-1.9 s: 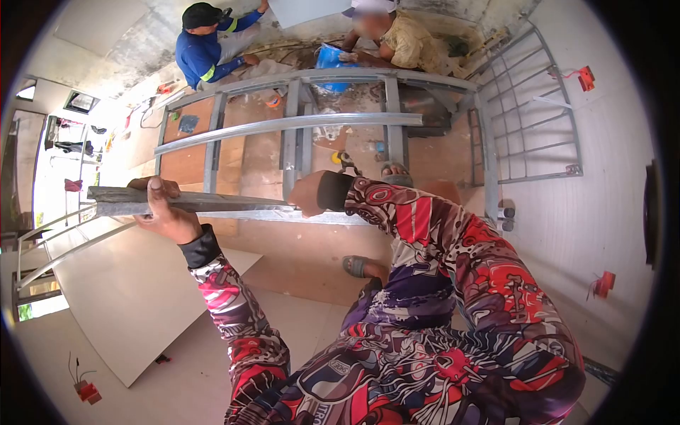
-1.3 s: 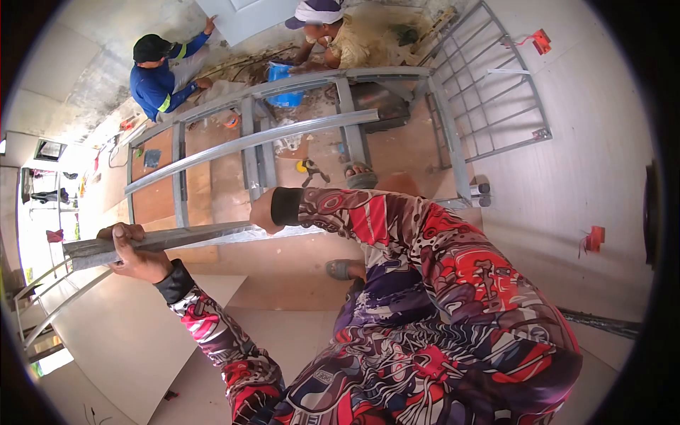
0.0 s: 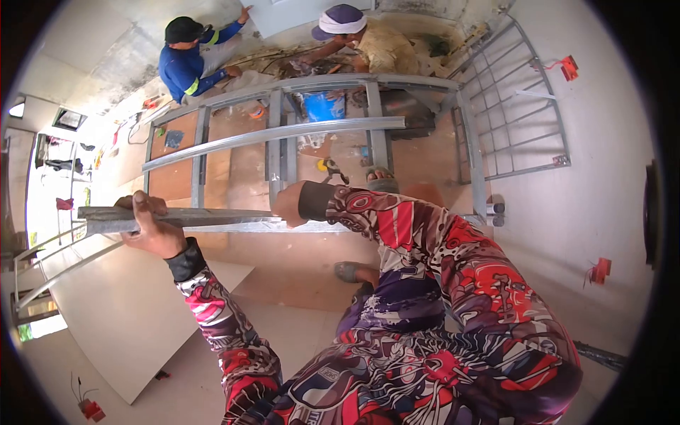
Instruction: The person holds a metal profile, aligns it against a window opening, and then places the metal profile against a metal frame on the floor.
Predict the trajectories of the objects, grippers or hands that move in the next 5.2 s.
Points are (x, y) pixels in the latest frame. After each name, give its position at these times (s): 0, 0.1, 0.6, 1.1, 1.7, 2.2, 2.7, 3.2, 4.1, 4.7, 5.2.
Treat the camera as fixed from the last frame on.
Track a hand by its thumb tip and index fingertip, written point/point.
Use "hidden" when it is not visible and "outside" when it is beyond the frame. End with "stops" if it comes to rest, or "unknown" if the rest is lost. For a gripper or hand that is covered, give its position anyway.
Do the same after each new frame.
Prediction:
grey metal channel profile: (178, 218) (180, 218) (146, 226) (138, 252) (159, 237) (147, 221) (143, 245) (144, 243) (140, 231) (172, 215) (172, 214)
left hand: (139, 192)/(145, 203) (140, 199)/(143, 204) (147, 203)/(127, 201) (94, 218)/(90, 210) (114, 238)/(112, 225) (110, 204)/(109, 202) (88, 200)/(91, 202) (90, 203)/(91, 201) (92, 198)/(89, 194) (94, 195)/(93, 198) (93, 196)/(94, 201)
right hand: (292, 226)/(288, 216) (294, 223)/(288, 215) (291, 225)/(276, 211) (289, 217)/(274, 200) (295, 201)/(282, 190) (292, 222)/(278, 209) (292, 221)/(275, 208) (289, 223)/(272, 211) (291, 221)/(275, 207) (292, 221)/(292, 210) (292, 219)/(288, 210)

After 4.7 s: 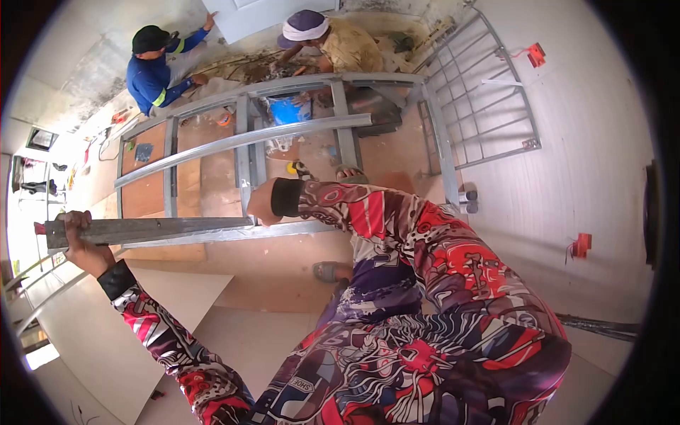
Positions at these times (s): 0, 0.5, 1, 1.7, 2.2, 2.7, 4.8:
grey metal channel profile: (149, 229) (149, 229) (148, 229) (155, 228) (159, 228) (155, 229) (132, 234)
left hand: (71, 215)/(70, 219) (71, 216)/(72, 221) (69, 214)/(72, 221) (69, 213)/(71, 217) (73, 213)/(58, 212) (75, 219)/(74, 211) (94, 210)/(85, 210)
right hand: (268, 225)/(266, 214) (267, 223)/(262, 214) (271, 225)/(263, 214) (269, 222)/(268, 212) (270, 220)/(268, 213) (270, 228)/(271, 216) (243, 208)/(232, 192)

